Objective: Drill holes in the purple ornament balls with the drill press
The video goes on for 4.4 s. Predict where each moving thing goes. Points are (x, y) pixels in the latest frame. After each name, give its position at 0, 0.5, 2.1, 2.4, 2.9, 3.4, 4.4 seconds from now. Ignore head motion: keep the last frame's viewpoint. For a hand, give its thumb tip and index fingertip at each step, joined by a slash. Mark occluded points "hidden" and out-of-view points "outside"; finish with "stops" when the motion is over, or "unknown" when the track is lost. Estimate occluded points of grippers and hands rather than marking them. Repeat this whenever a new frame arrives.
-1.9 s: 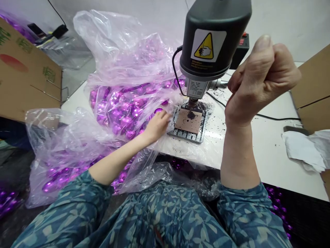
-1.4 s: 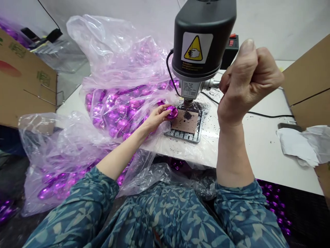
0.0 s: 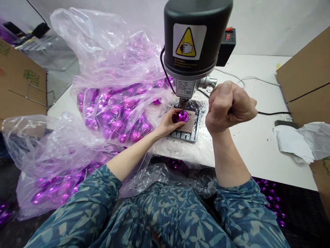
purple ornament ball: hidden hidden (159, 99) (169, 112) (180, 113) (183, 117) (183, 116)
left hand: (186, 123)/(182, 111) (186, 123)/(182, 111) (161, 103)/(162, 99) (171, 110)/(168, 107) (182, 119)/(179, 108) (186, 122)/(182, 112) (187, 121)/(181, 112)
right hand: (223, 85)/(220, 113) (215, 99)/(216, 120) (251, 26)/(237, 82) (251, 32)/(234, 83) (246, 38)/(233, 83) (245, 43)/(235, 89) (220, 92)/(214, 115)

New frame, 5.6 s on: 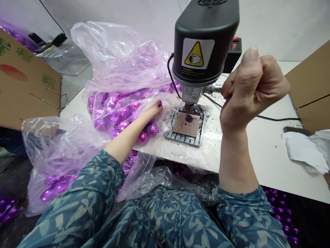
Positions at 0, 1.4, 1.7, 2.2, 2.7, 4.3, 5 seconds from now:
right hand: (250, 51)/(240, 95) (250, 59)/(241, 98) (245, 68)/(239, 101) (230, 95)/(224, 121) (245, 68)/(231, 104) (260, 27)/(243, 80) (254, 35)/(244, 85)

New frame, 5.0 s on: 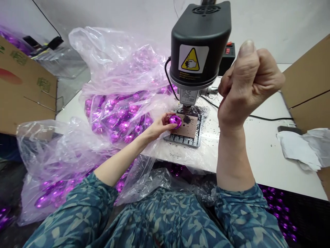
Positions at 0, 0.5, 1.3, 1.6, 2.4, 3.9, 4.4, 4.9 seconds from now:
purple ornament ball: (175, 122) (176, 123) (182, 122) (185, 122) (186, 123) hidden hidden hidden
left hand: (177, 126)/(177, 115) (178, 128)/(177, 118) (185, 128)/(182, 115) (188, 129)/(186, 117) (188, 129)/(184, 118) (166, 174)/(176, 172) (155, 105)/(158, 106) (154, 102)/(160, 107)
right hand: (244, 45)/(238, 88) (248, 50)/(237, 90) (252, 57)/(239, 92) (252, 57)/(237, 92) (223, 100)/(220, 124) (256, 15)/(234, 72) (249, 33)/(230, 81) (254, 26)/(232, 84)

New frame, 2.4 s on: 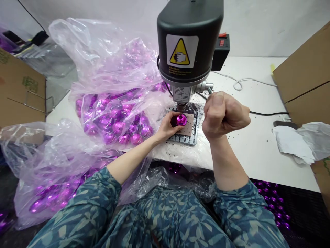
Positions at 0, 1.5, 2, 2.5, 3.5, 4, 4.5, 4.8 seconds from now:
drill press feed lever: (210, 91) (209, 82) (210, 82) (212, 82) (212, 85) (213, 85) (211, 85) (210, 88)
purple ornament ball: hidden hidden hidden hidden (173, 117) (179, 119) stops
left hand: (185, 126)/(180, 115) (163, 173)/(173, 171) (150, 103)/(153, 104) (149, 100)/(155, 105) (176, 118)/(174, 112) (182, 125)/(179, 113) (185, 126)/(181, 114) (185, 126)/(180, 115)
right hand: (216, 96)/(215, 122) outside/(228, 65) (243, 18)/(223, 75) (248, 8)/(226, 79) unknown

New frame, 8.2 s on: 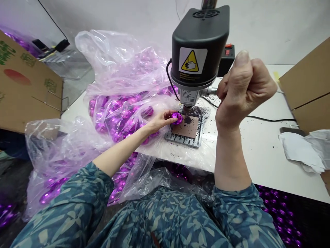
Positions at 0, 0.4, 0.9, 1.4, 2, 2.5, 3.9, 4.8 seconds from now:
drill press feed lever: (217, 90) (219, 91) (219, 91) (218, 92) (215, 95) (215, 98) (215, 91) (218, 92)
purple ornament ball: (177, 118) (181, 120) (184, 123) (186, 122) (186, 123) (186, 123) hidden hidden
purple ornament ball: (149, 111) (149, 111) (149, 111) (149, 111) (149, 111) (149, 111) (149, 111) (179, 119)
left hand: (179, 120)/(178, 114) (182, 125)/(181, 115) (186, 129)/(185, 117) (189, 128)/(185, 117) (190, 129)/(185, 118) (191, 129)/(185, 118) (170, 140)/(177, 139) (181, 120)/(182, 111)
right hand: (245, 53)/(234, 92) (243, 57)/(235, 95) (244, 58)/(232, 97) (241, 62)/(231, 97) (223, 98)/(220, 121) (213, 109)/(217, 126) (243, 46)/(232, 87) (245, 53)/(231, 93)

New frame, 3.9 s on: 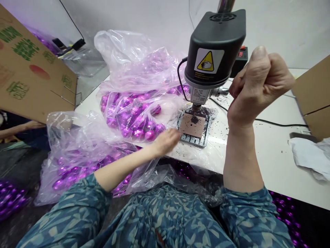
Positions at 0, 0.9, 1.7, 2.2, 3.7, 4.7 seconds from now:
drill press feed lever: (229, 90) (232, 91) (235, 91) (235, 92) (227, 99) (227, 90)
purple ornament ball: (157, 109) (187, 118) (189, 119) (193, 120) (194, 122) hidden
left hand: (177, 139)/(184, 138) (189, 119)/(189, 111) (191, 119)/(190, 113) (194, 125)/(191, 115) (196, 128)/(188, 119) (184, 157)/(188, 154)
right hand: (262, 49)/(245, 87) (263, 56)/(244, 93) (262, 64)/(243, 96) (264, 65)/(245, 98) (223, 113)/(224, 129) (255, 57)/(242, 95)

